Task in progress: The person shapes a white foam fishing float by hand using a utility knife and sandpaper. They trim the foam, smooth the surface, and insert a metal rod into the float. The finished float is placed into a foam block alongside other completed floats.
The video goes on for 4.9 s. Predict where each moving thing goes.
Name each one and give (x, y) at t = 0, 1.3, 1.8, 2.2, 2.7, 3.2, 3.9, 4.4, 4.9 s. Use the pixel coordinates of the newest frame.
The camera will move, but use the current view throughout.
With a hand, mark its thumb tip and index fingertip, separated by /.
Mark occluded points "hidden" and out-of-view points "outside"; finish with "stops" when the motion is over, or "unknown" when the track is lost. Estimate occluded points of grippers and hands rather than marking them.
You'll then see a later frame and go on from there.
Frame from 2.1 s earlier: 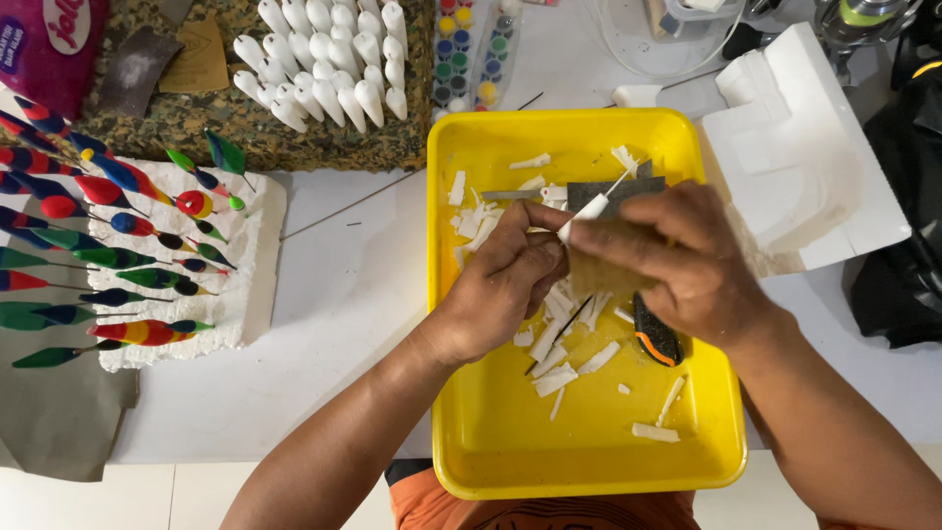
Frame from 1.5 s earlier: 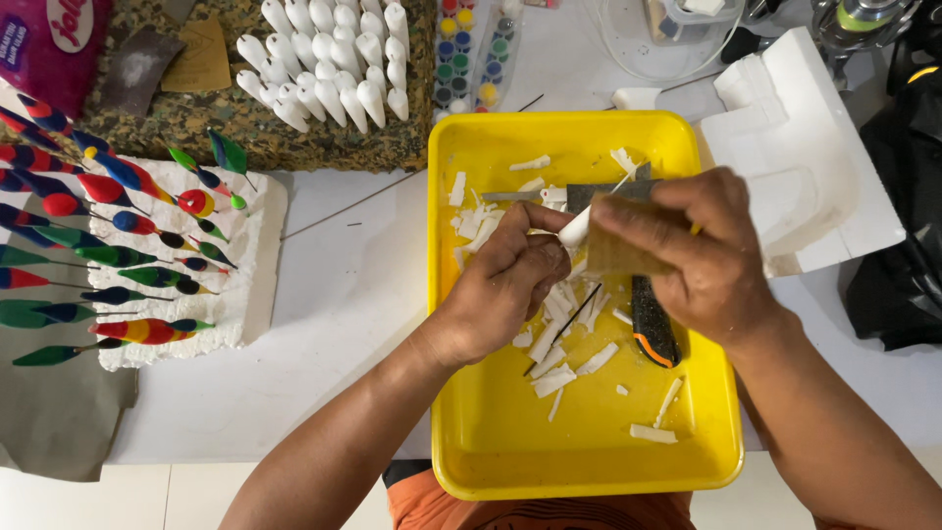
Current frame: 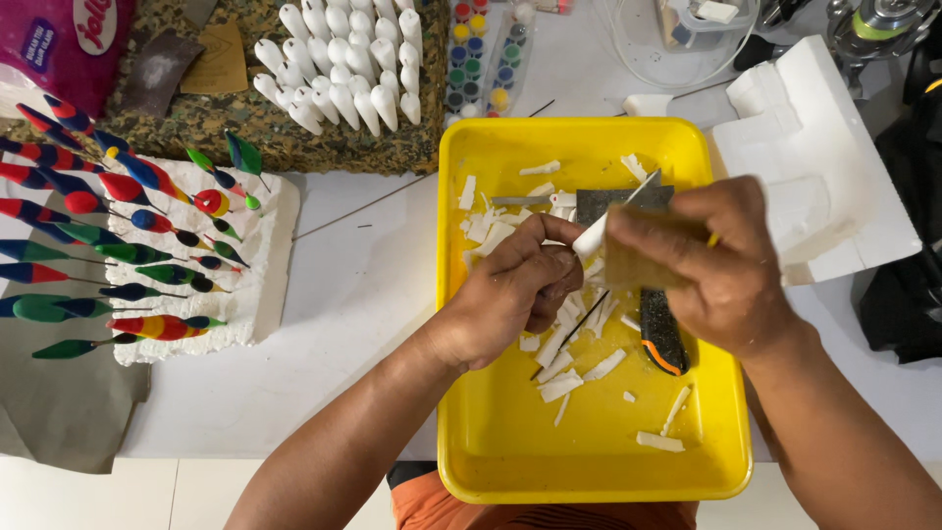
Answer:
brown sandpaper piece: (648, 250) (614, 281) (616, 278) (651, 247) (638, 261) (626, 271) (612, 284) stops
right hand: (640, 241)/(629, 220) (608, 284)/(593, 254) (607, 277)/(595, 250) (643, 234)/(630, 213) (625, 251)/(619, 234) (620, 270)/(604, 248) (614, 278)/(586, 258) (609, 280)/(582, 260) (618, 272)/(583, 261)

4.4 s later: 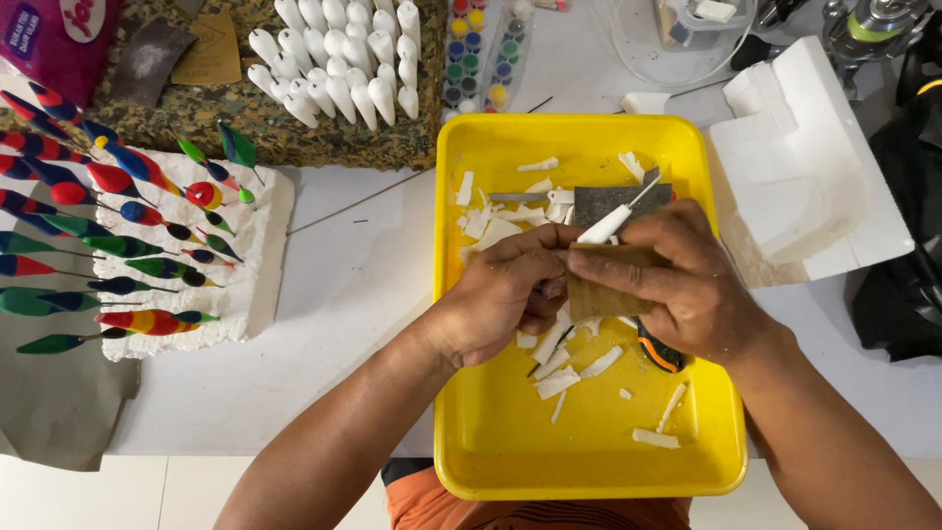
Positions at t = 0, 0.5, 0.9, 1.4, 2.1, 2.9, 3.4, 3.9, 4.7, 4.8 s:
white foam float on metal rod: (605, 225) (607, 225) (601, 232) (598, 224) (603, 210) (605, 207) (608, 208) (613, 212) (610, 207) (600, 215)
brown sandpaper piece: (609, 281) (614, 281) (654, 242) (653, 237) (622, 261) (622, 263) (624, 262) (620, 263) (630, 256) (648, 240)
left hand: (563, 263)/(578, 253) (562, 260)/(586, 252) (567, 261)/(583, 259) (570, 252)/(581, 239) (564, 239)/(588, 233) (563, 243)/(582, 219) (563, 241)/(582, 220) (564, 243)/(584, 226) (563, 240)/(579, 218) (565, 242)/(577, 219)
right hand: (608, 277)/(581, 257) (617, 270)/(583, 258) (639, 229)/(631, 211) (638, 228)/(631, 203) (641, 244)/(599, 233) (632, 241)/(599, 234) (642, 239)/(600, 233) (638, 245)/(598, 236) (639, 238)/(608, 226) (637, 229)/(629, 203)

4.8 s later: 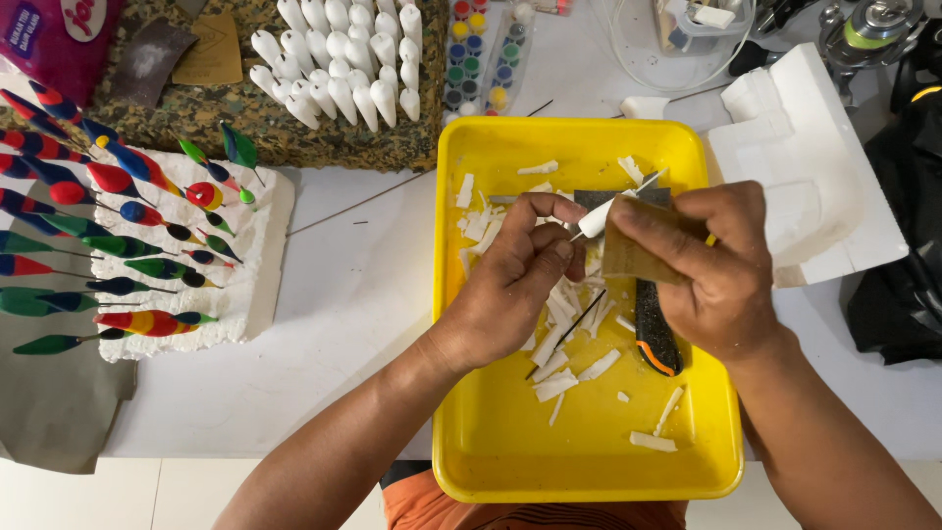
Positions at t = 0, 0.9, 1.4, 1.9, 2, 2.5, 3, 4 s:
white foam float on metal rod: (599, 218) (609, 208) (615, 213) (612, 213) (592, 224) (612, 241) (609, 229) (614, 301)
brown sandpaper piece: (646, 243) (625, 263) (615, 261) (618, 255) (638, 235) (672, 221) (663, 214) (625, 233)
left hand: (564, 244)/(576, 221) (561, 243)/(583, 213) (561, 245)/(585, 220) (554, 245)/(565, 207) (552, 243)/(561, 207) (553, 241)/(579, 213) (610, 283)/(594, 231) (631, 329)/(646, 290)
right hand: (636, 232)/(628, 206) (628, 252)/(603, 233) (638, 246)/(589, 230) (628, 243)/(599, 223) (640, 221)/(622, 201) (667, 225)/(640, 198) (644, 232)/(626, 207) (614, 268)/(590, 246)

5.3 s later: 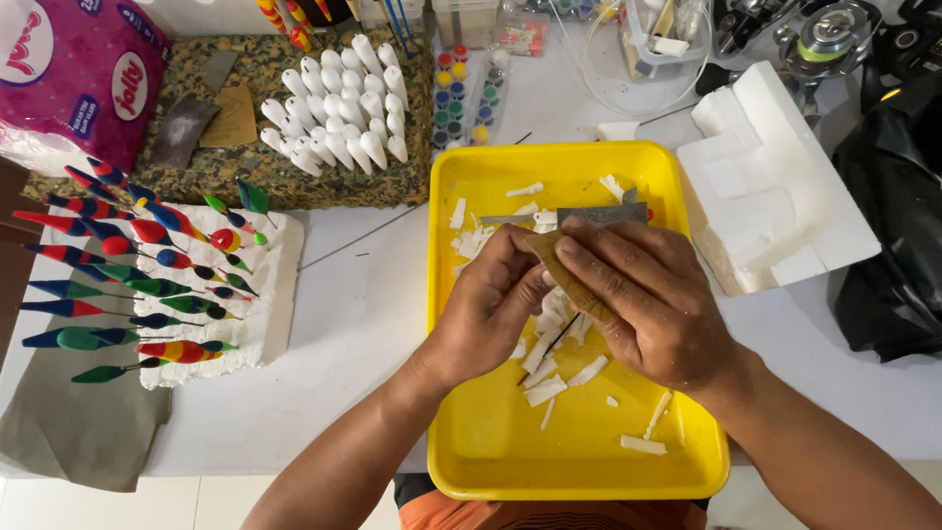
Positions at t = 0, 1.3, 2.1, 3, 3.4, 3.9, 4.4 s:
brown sandpaper piece: (568, 269) (555, 269) (564, 260) (567, 249) (584, 263) (582, 256) (566, 259)
left hand: (551, 270)/(548, 266) (543, 269)/(551, 245) (551, 270)/(549, 262) (564, 285)/(553, 265) (563, 284)/(548, 268) (558, 275)/(556, 266) (550, 269)/(549, 254)
right hand: (592, 298)/(564, 246) (574, 298)/(543, 259) (594, 307)/(553, 254) (585, 277)/(561, 235) (609, 286)/(572, 252) (604, 272)/(577, 249) (599, 281)/(570, 257)

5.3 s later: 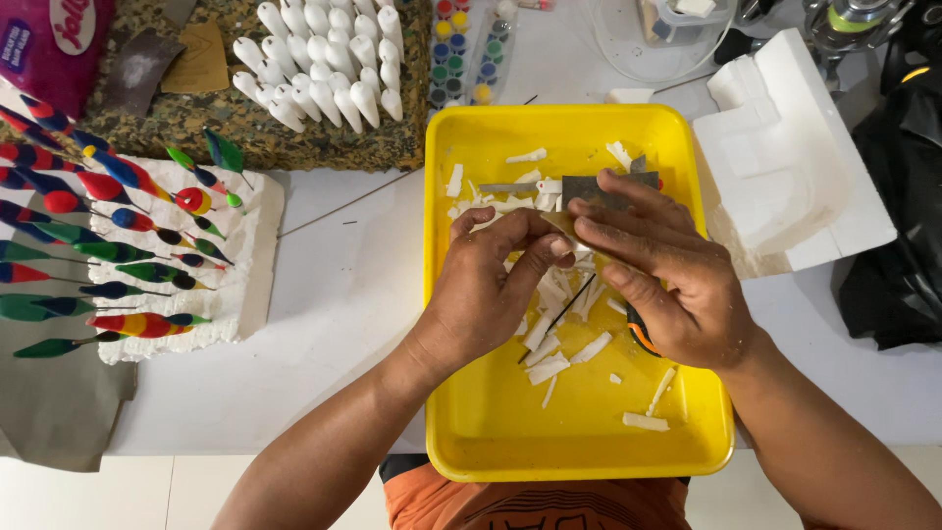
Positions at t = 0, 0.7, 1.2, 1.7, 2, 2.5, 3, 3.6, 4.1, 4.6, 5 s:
white foam float on metal rod: (564, 247) (566, 243) (567, 240) (572, 234) (578, 235) (577, 242) (574, 234) (580, 236) (564, 221) (561, 228) (565, 235)
brown sandpaper piece: (575, 231) (579, 222) (591, 215) (603, 207) (629, 204) (592, 225) (590, 221) (590, 219) (583, 218) (581, 233) (589, 246)
left hand: (560, 241)/(564, 253) (555, 239)/(553, 251) (565, 236)/(568, 240) (563, 235)/(565, 232) (571, 250)/(582, 220) (577, 260)/(573, 232) (572, 254)/(570, 229) (569, 253)/(573, 232) (558, 244)/(540, 224) (569, 252)/(548, 228) (573, 258)/(553, 241)
right hand: (611, 264)/(586, 224) (604, 264)/(579, 231) (609, 245)/(579, 212) (607, 233)/(589, 202) (650, 228)/(630, 182) (624, 268)/(602, 215) (621, 274)/(598, 213) (619, 268)/(595, 208) (608, 271)/(588, 215) (610, 281)/(581, 227) (605, 277)/(581, 220)

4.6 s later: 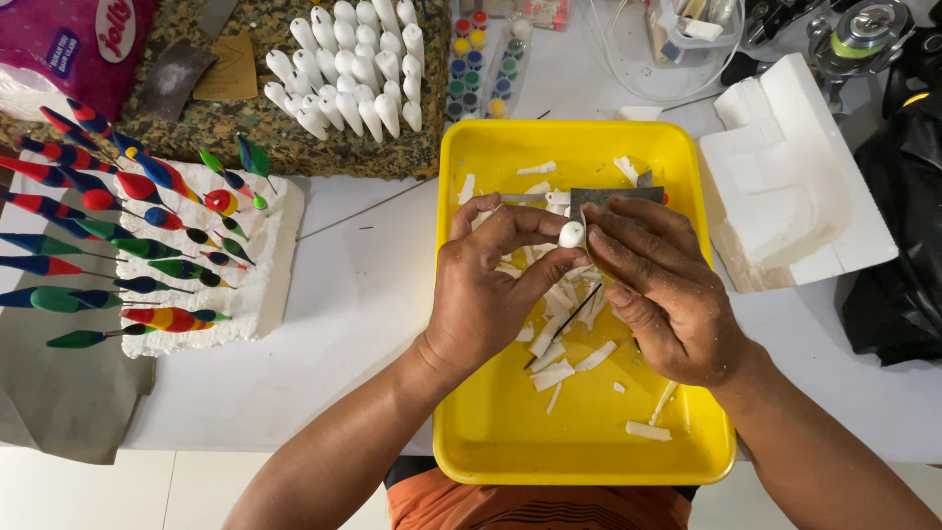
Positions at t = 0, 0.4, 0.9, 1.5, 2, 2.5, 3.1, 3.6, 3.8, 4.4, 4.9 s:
left hand: (578, 259)/(558, 235) (582, 264)/(563, 248) (579, 258)/(560, 242) (579, 258)/(573, 242) (576, 253)/(573, 237) (582, 258)/(564, 237) (578, 258)/(580, 249) (576, 254)/(578, 251) (575, 257)/(568, 245) (574, 259)/(572, 252) (584, 264)/(581, 257)
right hand: (617, 287)/(591, 234) (612, 283)/(591, 228) (613, 287)/(592, 232) (621, 284)/(599, 227) (621, 285)/(600, 227) (620, 288)/(599, 226) (628, 285)/(604, 219) (628, 279)/(600, 219) (614, 271)/(590, 228) (611, 270)/(582, 225) (609, 262)/(585, 217)

